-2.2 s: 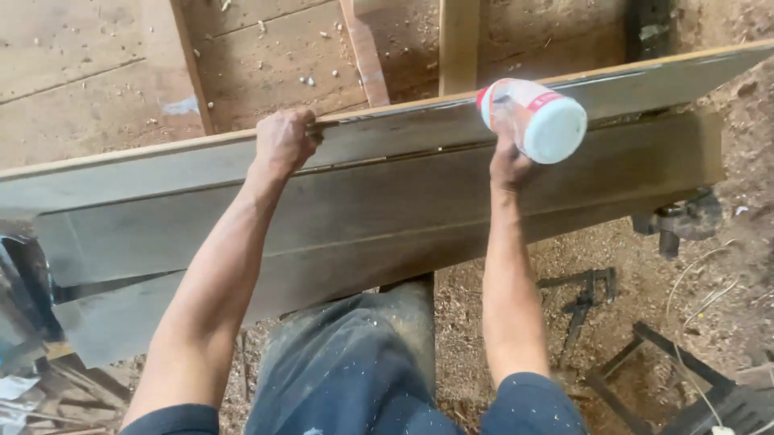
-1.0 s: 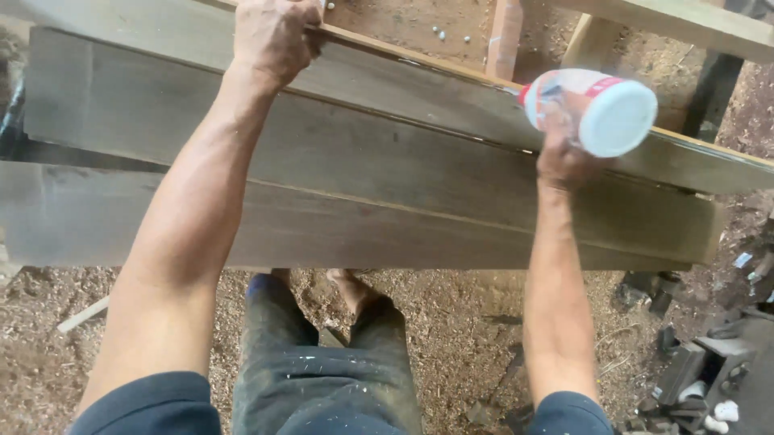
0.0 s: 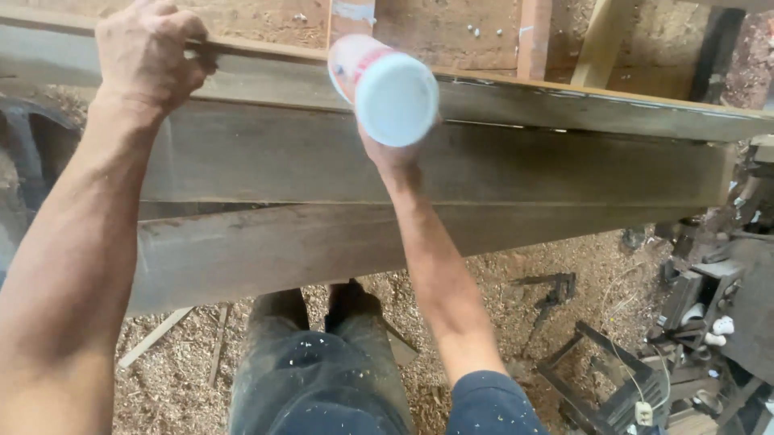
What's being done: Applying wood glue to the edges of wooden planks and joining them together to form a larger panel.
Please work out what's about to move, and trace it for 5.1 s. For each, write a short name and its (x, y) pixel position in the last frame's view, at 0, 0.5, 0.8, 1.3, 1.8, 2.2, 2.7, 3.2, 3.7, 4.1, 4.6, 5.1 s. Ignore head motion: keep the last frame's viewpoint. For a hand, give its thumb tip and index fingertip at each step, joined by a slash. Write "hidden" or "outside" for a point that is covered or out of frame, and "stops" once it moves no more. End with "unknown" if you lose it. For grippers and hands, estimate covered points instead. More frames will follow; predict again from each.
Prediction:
long wooden plank with a rebated edge: (317, 82) (301, 85) (292, 87) (266, 93) (225, 68) (253, 78) (240, 59) (229, 40) (216, 36) (229, 52) (248, 44) (261, 63)
white glue bottle with worn label and crusted nozzle: (381, 87) (444, 69) (368, 76) (107, 60) outside outside outside outside outside outside outside outside
right hand: (378, 93)/(433, 72) (409, 82)/(462, 52) (335, 96)/(393, 49) (115, 75)/(121, 20) outside outside outside outside outside outside outside outside

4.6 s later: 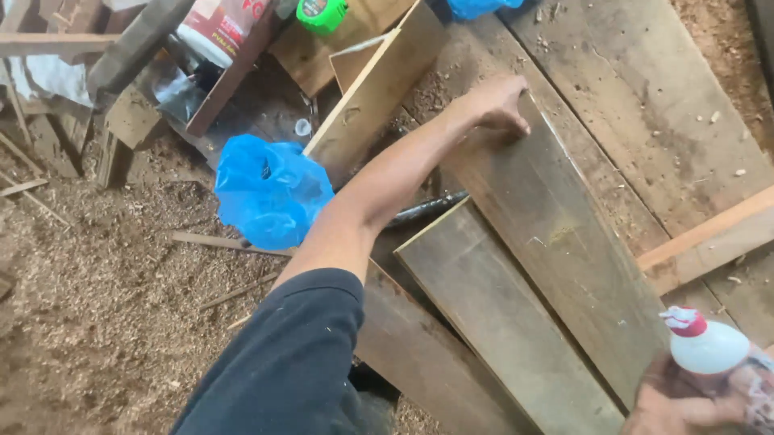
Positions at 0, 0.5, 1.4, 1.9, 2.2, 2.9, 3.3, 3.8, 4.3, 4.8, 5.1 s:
long wooden plank with a rebated edge: (593, 284) (591, 301) stops
white glue bottle with worn label and crusted nozzle: (723, 369) (490, 147) (438, 94) (296, 61) (278, 74) stops
white glue bottle with clean FOX label: (225, 22) (256, 3) (276, 115) (189, 151) (269, 201) (380, 329) (367, 321) (354, 331) (397, 296) (591, 424) outside
red nozzle cap with tether: hidden outside (266, 2) (129, 41) (270, 129) (371, 228) (344, 219) (326, 224) (344, 245) (370, 261) (404, 337)
left hand: (535, 139)/(525, 101) (264, 43)/(222, 8) (264, 135)/(265, 109) (172, 179)/(175, 139) (271, 243)/(231, 173) (411, 242)/(425, 211) (380, 244)/(413, 196) (359, 263)/(395, 215) (391, 239)/(374, 211) (371, 220)/(397, 219) (416, 301)/(447, 304)
right hand: (746, 388)/(759, 357) (475, 149)/(484, 136) (421, 100)/(441, 106) (277, 82)/(315, 79) (261, 206)/(284, 159) (386, 330)/(387, 282) (369, 358)/(360, 308) (373, 386)/(339, 326) (399, 319)/(414, 263) outside/(647, 386) outside/(728, 344)

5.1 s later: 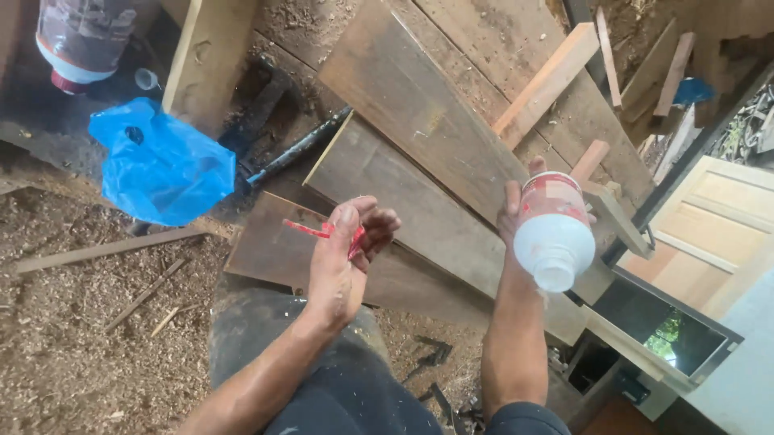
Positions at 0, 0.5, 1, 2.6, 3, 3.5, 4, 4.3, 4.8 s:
long wooden plank with a rebated edge: (466, 157) (466, 157) (466, 157) (466, 157) (466, 157) (466, 157) (466, 157) (466, 157) (484, 151)
white glue bottle with worn label and crusted nozzle: (87, 27) (87, 27) (87, 27) (87, 27) (100, 6) (287, 155) (449, 196) (528, 202) (568, 126)
white glue bottle with clean FOX label: (553, 225) (582, 222) (484, 207) hidden outside outside outside hidden hidden
red nozzle cap with tether: (348, 238) (363, 239) (382, 212) hidden hidden hidden hidden hidden hidden
left hand: (347, 205)/(371, 199) (360, 211)/(389, 204) (400, 188)/(418, 160) unknown
right hand: (567, 208)/(548, 147) (572, 195)/(564, 146) (547, 232)/(532, 158) (276, 153)/(260, 154) (268, 119)/(257, 117) (333, 135)/(298, 109) (477, 185)/(448, 173) (551, 199)/(540, 188) (559, 120)/(581, 117)

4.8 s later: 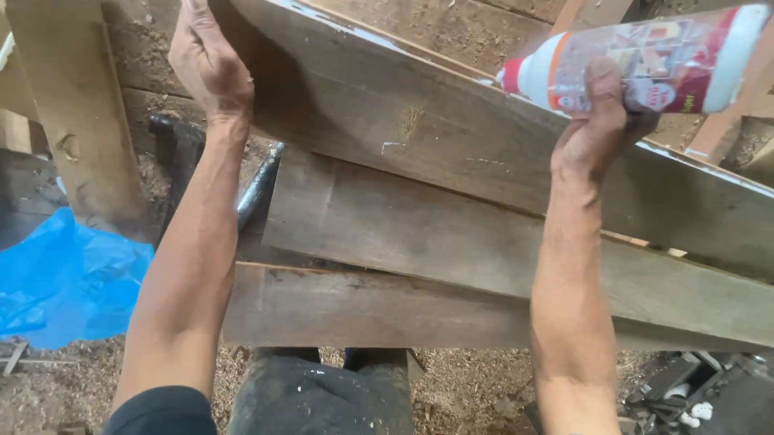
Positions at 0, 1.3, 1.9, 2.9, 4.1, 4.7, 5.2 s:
long wooden plank with a rebated edge: (496, 145) (512, 158) stops
white glue bottle with worn label and crusted nozzle: (635, 66) outside outside outside outside outside outside
right hand: (599, 69)/(652, 45) outside outside outside outside outside (531, 8)/(564, 10)

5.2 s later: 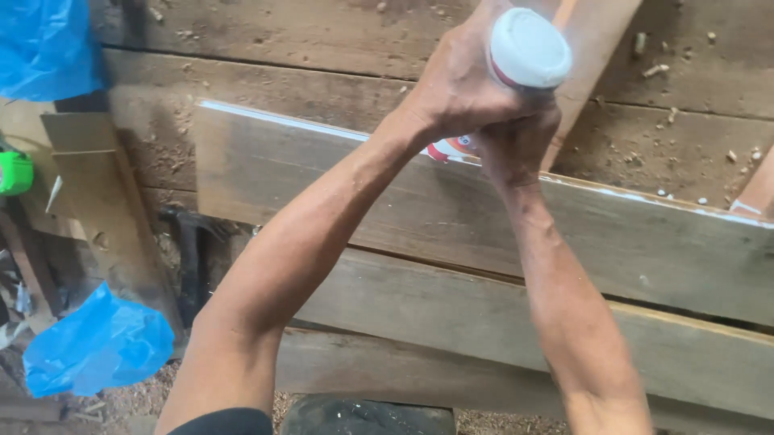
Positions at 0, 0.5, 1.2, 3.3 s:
long wooden plank with a rebated edge: (520, 224) (520, 224) (520, 224) (571, 225)
white glue bottle with worn label and crusted nozzle: (502, 87) (729, 153) outside outside
left hand: (544, 95)/(528, 27) outside/(767, 134) outside (612, 275)/(623, 239)
right hand: (462, 97)/(495, 97) (697, 147)/(715, 136) outside outside

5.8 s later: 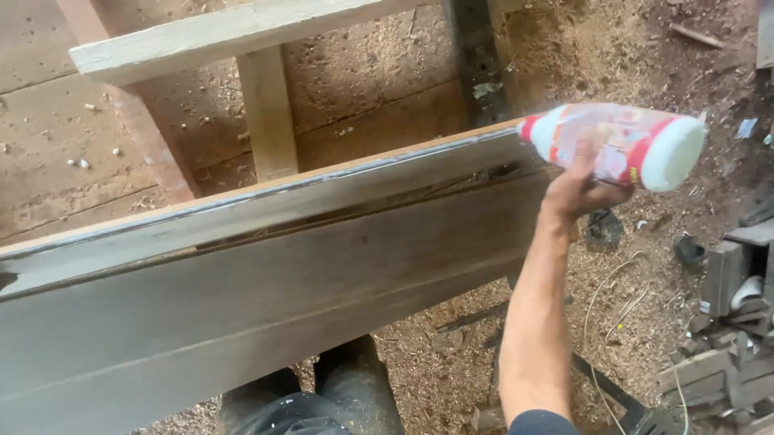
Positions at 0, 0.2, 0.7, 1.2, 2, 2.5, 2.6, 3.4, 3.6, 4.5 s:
long wooden plank with a rebated edge: hidden hidden (41, 298) outside outside outside outside outside stops
white glue bottle with worn label and crusted nozzle: (614, 143) (603, 171) (376, 297) (217, 270) outside outside outside outside outside outside
right hand: (594, 134)/(647, 137) (576, 160)/(615, 170) (374, 299)/(405, 283) (167, 298)/(233, 210) outside/(2, 275) outside outside outside outside outside

